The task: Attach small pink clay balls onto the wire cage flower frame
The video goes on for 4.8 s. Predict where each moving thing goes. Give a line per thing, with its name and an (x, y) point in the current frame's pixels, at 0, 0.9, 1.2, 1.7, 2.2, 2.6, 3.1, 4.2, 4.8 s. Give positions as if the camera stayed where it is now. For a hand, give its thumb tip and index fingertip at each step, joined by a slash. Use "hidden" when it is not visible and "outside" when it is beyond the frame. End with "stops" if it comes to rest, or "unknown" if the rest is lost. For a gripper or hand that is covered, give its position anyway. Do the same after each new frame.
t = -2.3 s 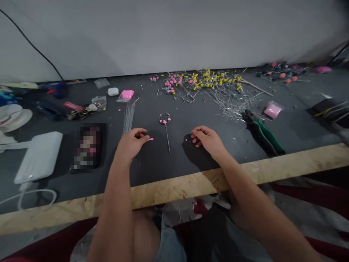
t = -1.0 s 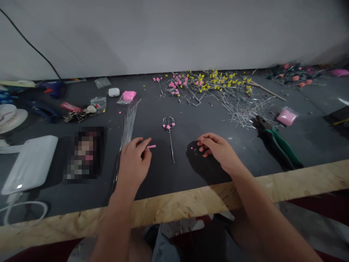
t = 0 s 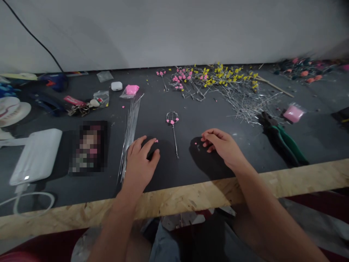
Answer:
small pink clay piece: (156, 140) (155, 141) (157, 141) (155, 140) (152, 141) (161, 146) (178, 154) (198, 164) (195, 163)
left hand: (157, 150)/(156, 140) (156, 149)/(155, 142) (156, 150)/(156, 141) (155, 149)/(154, 140) (151, 146)/(150, 140) (151, 142)/(151, 143) (177, 156)/(178, 153) (195, 167)/(202, 158) (191, 165)/(198, 160)
right hand: (205, 135)/(203, 137) (205, 135)/(203, 137) (205, 135)/(203, 137) (205, 135)/(203, 137) (205, 135)/(202, 137) (205, 135)/(203, 137) (194, 157)/(187, 158) (202, 159)/(202, 168) (199, 160)/(195, 162)

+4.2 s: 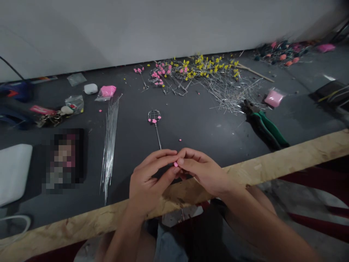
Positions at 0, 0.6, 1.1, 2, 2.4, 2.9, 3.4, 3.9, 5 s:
wire cage flower frame: (155, 122) (155, 122) (155, 122) (155, 122) (155, 122) (155, 122) (159, 121) (166, 138) (163, 146)
small pink clay piece: (176, 164) (173, 164) (173, 165) (172, 164) (151, 156) (144, 150) (172, 158) (150, 150) (154, 144)
left hand: (174, 167)/(180, 158) (170, 166)/(176, 160) (170, 167)/(177, 160) (170, 166)/(175, 159) (152, 159)/(152, 153) (146, 153)/(148, 149) (170, 161)/(174, 159) (150, 152)/(150, 149) (155, 147)/(154, 143)
right hand: (178, 160)/(180, 168) (176, 161)/(172, 163) (175, 163)/(173, 165) (174, 161)/(173, 165) (183, 136)/(179, 138) (162, 106)/(147, 105) (163, 111)/(152, 113) (177, 131)/(170, 129) (160, 132)/(158, 137)

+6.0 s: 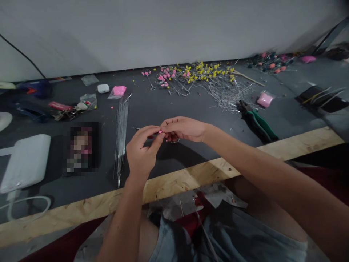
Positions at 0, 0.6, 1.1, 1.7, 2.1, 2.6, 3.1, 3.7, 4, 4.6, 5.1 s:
wire cage flower frame: (169, 136) (169, 136) (169, 136) (170, 136) (170, 135) (171, 135) (171, 137) (171, 137) (171, 137) (170, 136) (166, 129)
left hand: (162, 136)/(162, 130) (159, 138)/(160, 132) (161, 136)/(160, 135) (164, 136)/(163, 135) (164, 136)/(164, 135) (166, 135)/(164, 136) (166, 136)/(165, 136) (164, 136)/(165, 136) (164, 136)/(165, 136) (161, 136)/(163, 131) (154, 135)/(156, 132)
right hand: (162, 131)/(163, 135) (160, 133)/(162, 136) (173, 120)/(170, 121) (172, 130)/(163, 124) (174, 133)/(163, 125) (177, 133)/(164, 127) (176, 132)/(164, 127) (171, 134)/(164, 128) (170, 134)/(164, 129) (173, 134)/(164, 127) (191, 117)/(188, 114)

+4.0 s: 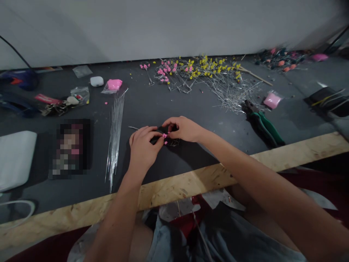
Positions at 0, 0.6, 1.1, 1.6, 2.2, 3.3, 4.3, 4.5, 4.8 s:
wire cage flower frame: (169, 139) (168, 138) (165, 130) (156, 122) stops
small pink clay piece: (164, 135) (164, 136) (162, 130) (155, 123) stops
clear bag of bright pink clay: (114, 85) (114, 85) (114, 85) (114, 85) (113, 82) (176, 110) (183, 127) (182, 128) (182, 131)
left hand: (162, 137)/(163, 137) (158, 137)/(161, 132) (151, 136)/(153, 132) (155, 133)/(153, 128) (112, 91)/(109, 88) (176, 136)/(180, 133) (187, 150)/(182, 147) (188, 152)/(185, 150) (190, 148)/(189, 155)
right hand: (169, 135)/(163, 129) (172, 135)/(162, 127) (193, 118)/(189, 114) (185, 135)/(184, 133) (190, 133)/(187, 127) (187, 125)/(184, 124) (185, 142)/(185, 144) (189, 144)/(187, 146) (188, 142)/(189, 149)

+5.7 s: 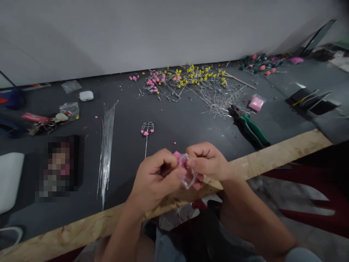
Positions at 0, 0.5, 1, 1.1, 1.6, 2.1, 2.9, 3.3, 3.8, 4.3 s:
clear bag of bright pink clay: (183, 165) (173, 157) (170, 159) (169, 159) (168, 159) (152, 146) (159, 153) (156, 152) (152, 153) (156, 153)
tiny pinch of pink clay: hidden hidden hidden hidden hidden (185, 137) (183, 138) (182, 138) (176, 142) (172, 145)
left hand: (185, 175)/(176, 168) (189, 165)/(177, 137) (178, 163)/(171, 136) (178, 163)/(171, 135) (174, 162)/(173, 139) (153, 148)/(152, 134) (156, 146)/(160, 145) (153, 145)/(157, 143) (151, 147)/(154, 144) (154, 147)/(156, 144)
right hand: (184, 165)/(197, 173) (186, 155)/(185, 152) (175, 161)/(169, 155) (174, 161)/(168, 156) (175, 158)/(175, 161) (184, 137)/(183, 138) (178, 141)/(177, 137) (182, 137)/(179, 139) (180, 149)/(172, 148) (176, 140)/(179, 142)

